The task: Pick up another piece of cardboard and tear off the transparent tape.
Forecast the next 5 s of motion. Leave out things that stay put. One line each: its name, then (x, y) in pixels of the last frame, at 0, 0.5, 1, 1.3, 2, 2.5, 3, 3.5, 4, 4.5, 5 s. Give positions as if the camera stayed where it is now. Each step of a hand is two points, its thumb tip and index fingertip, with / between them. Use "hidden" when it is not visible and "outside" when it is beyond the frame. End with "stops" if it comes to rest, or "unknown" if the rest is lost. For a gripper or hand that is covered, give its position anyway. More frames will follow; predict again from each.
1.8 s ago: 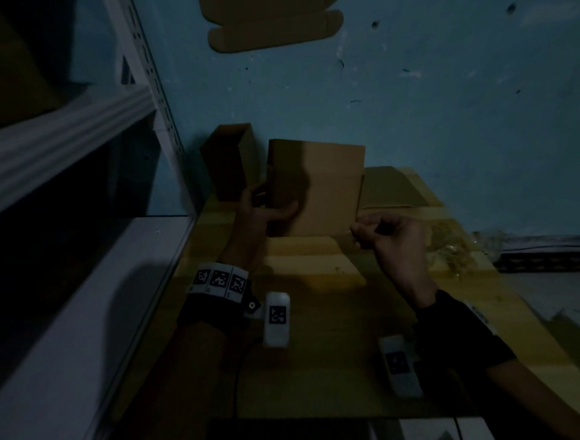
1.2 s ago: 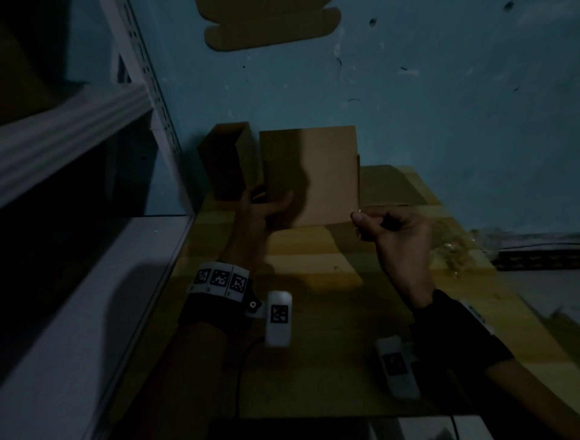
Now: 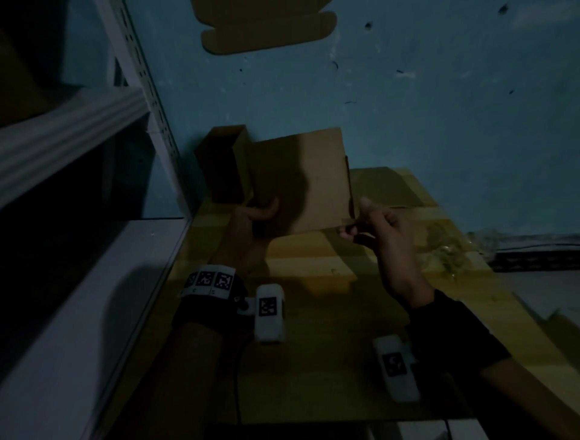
small brown cardboard box: (301, 183) (302, 182) (293, 197) (291, 205) (290, 213) (293, 234) (291, 233) (295, 237) (297, 238) (303, 220) (310, 215)
small scrap of transparent tape: hidden hidden (347, 215) (335, 207) (335, 210) (339, 214) (349, 214) (428, 213) hidden hidden hidden
left hand: (281, 204)/(287, 190) (284, 202)/(280, 185) (291, 190)/(268, 191) (272, 184)/(238, 193) (284, 188)/(264, 198) (280, 195)/(297, 218) (276, 189)/(287, 217) (280, 192)/(285, 216) (280, 194)/(288, 212) (288, 194)/(292, 197) (302, 198)/(289, 184)
right hand: (365, 203)/(351, 225) (354, 217)/(346, 234) (348, 217)/(348, 233) (335, 225)/(338, 233) (335, 228)/(334, 230) (338, 223)/(337, 227) (369, 203)/(367, 214) (432, 210)/(430, 206) (449, 250)/(447, 245) (450, 232)/(457, 240) (374, 202)/(372, 189)

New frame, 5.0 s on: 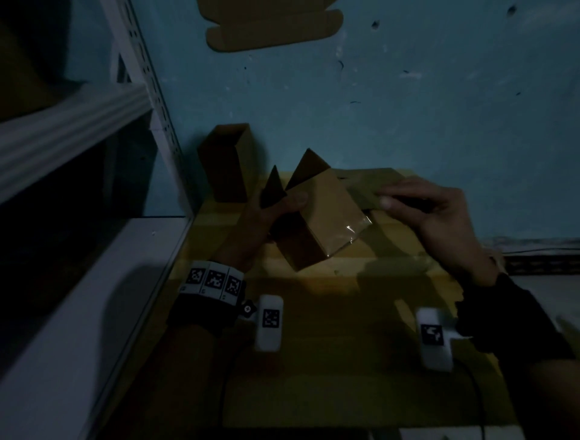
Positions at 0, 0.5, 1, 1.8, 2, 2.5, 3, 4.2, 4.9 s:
small brown cardboard box: (314, 215) (303, 211) (305, 216) (313, 209) (314, 206) (319, 201) (319, 209) (316, 202) (303, 223)
strip of transparent tape: (356, 229) (346, 217) (347, 228) (355, 222) (357, 222) (356, 228) (355, 239) (354, 227) (341, 224)
left hand: (307, 198)/(294, 184) (290, 189)/(276, 180) (297, 193)/(285, 182) (303, 189)/(284, 181) (309, 190)/(285, 177) (324, 202)/(281, 171) (329, 213)/(288, 176) (316, 207)/(271, 178) (291, 194)/(293, 205)
right hand: (381, 203)/(378, 190) (351, 229)/(357, 215) (352, 229)/(361, 223) (368, 205)/(364, 216) (368, 208)/(366, 218) (356, 216)/(371, 244) (357, 233)/(356, 249) (367, 223)/(353, 232) (349, 230)/(349, 227)

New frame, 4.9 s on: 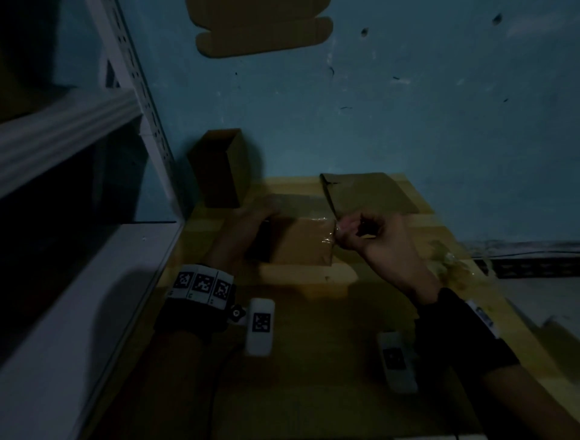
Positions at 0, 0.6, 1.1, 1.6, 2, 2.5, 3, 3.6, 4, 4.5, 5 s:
small brown cardboard box: (293, 230) (296, 228) (296, 226) (298, 228) (298, 229) (302, 227) (304, 230) (311, 211) (306, 196) (310, 205) (299, 186)
strip of transparent tape: (331, 230) (332, 236) (326, 215) (334, 217) (337, 225) (341, 233) (341, 225) (361, 202) (364, 202) (351, 220) (371, 207)
left hand: (280, 200)/(282, 212) (294, 199)/(266, 205) (286, 200)/(280, 217) (288, 198)/(284, 210) (292, 195)/(285, 210) (302, 201)/(291, 206) (301, 202)/(291, 211) (296, 205)/(292, 195) (301, 216)/(289, 193) (301, 232)/(295, 199) (281, 217)/(284, 188)
right hand: (339, 236)/(338, 233) (323, 248)/(345, 248) (336, 231)/(335, 214) (341, 219)/(342, 222) (344, 218)/(345, 224) (325, 247)/(344, 230) (342, 218)/(347, 236) (372, 197)/(363, 207) (387, 194)/(372, 203) (344, 215)/(361, 237) (389, 180)/(380, 209)

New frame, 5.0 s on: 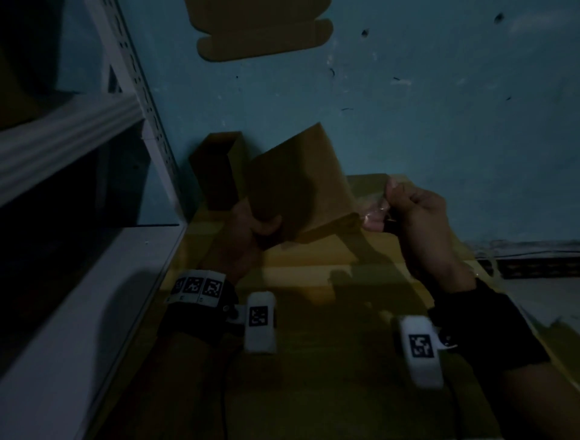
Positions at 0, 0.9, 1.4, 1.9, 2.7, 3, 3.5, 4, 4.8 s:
small brown cardboard box: (300, 188) (298, 206) (295, 205) (299, 198) (291, 211) (284, 195) (289, 204) (302, 223) (309, 237)
strip of transparent tape: (372, 209) (335, 230) (335, 233) (342, 224) (319, 227) (309, 222) (318, 224) (324, 218) (337, 224)
left hand: (282, 219)/(285, 191) (309, 208)/(311, 212) (306, 212)/(308, 209) (297, 211)/(306, 204) (295, 200)/(302, 206) (304, 196)/(283, 199) (306, 192)/(282, 207) (316, 206)/(312, 208) (330, 209)/(318, 210)
right hand: (390, 181)/(381, 210) (341, 204)/(344, 224) (349, 211)/(343, 229) (363, 207)/(357, 223) (330, 213)/(330, 227) (311, 235)/(320, 230) (324, 216)/(327, 234) (337, 203)/(342, 232) (348, 201)/(352, 241)

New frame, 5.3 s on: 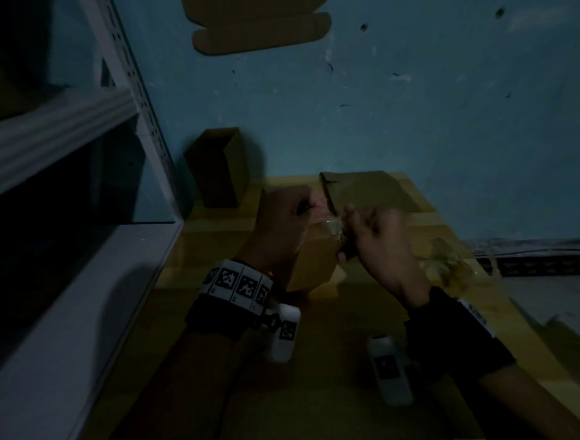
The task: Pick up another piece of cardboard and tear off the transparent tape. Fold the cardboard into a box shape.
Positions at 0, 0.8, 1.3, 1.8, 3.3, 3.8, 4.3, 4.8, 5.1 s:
small brown cardboard box: (306, 240) (313, 226) (303, 228) (293, 225) (305, 222) (308, 223) (311, 221) (313, 217) (317, 216)
strip of transparent tape: (336, 228) (348, 203) (340, 215) (410, 198) hidden hidden hidden hidden hidden
left hand: (327, 209)/(327, 217) (307, 197)/(309, 205) (320, 263)/(320, 208) (293, 247)/(295, 222) (302, 242)/(306, 222) (309, 242)/(312, 222) (327, 238)/(322, 193) (337, 228)/(331, 218) (335, 213)/(324, 209)
right hand: (350, 203)/(347, 245) (372, 191)/(373, 201) (366, 196)/(363, 213) (444, 171)/(422, 194) (429, 271)/(423, 255) (364, 265)/(368, 215) (328, 279)/(338, 211) (311, 266)/(336, 192) (315, 257)/(338, 194)

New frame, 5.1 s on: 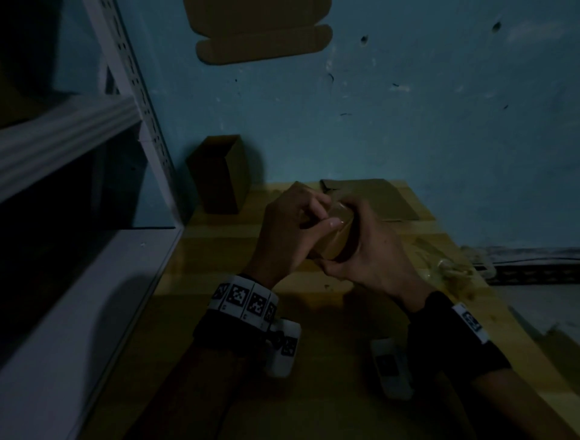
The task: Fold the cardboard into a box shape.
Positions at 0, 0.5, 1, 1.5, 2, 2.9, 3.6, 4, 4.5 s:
strip of transparent tape: (333, 213) (326, 207) (316, 207) (311, 215) (297, 215) (277, 210) (274, 212) (280, 221) (294, 222)
left hand: (334, 222)/(324, 217) (323, 213)/(312, 216) (315, 209)/(302, 211) (318, 218)/(306, 222) (297, 209)/(292, 226) (268, 200)/(277, 202) (269, 203)/(277, 180) (307, 238)/(293, 216) (309, 226)/(290, 228)
right hand: (315, 265)/(338, 202) (316, 265)/(336, 206) (319, 268)/(338, 213) (311, 275)/(335, 209) (318, 272)/(334, 213) (330, 273)/(340, 215) (326, 270)/(338, 211) (327, 273)/(337, 213) (322, 272)/(336, 213)

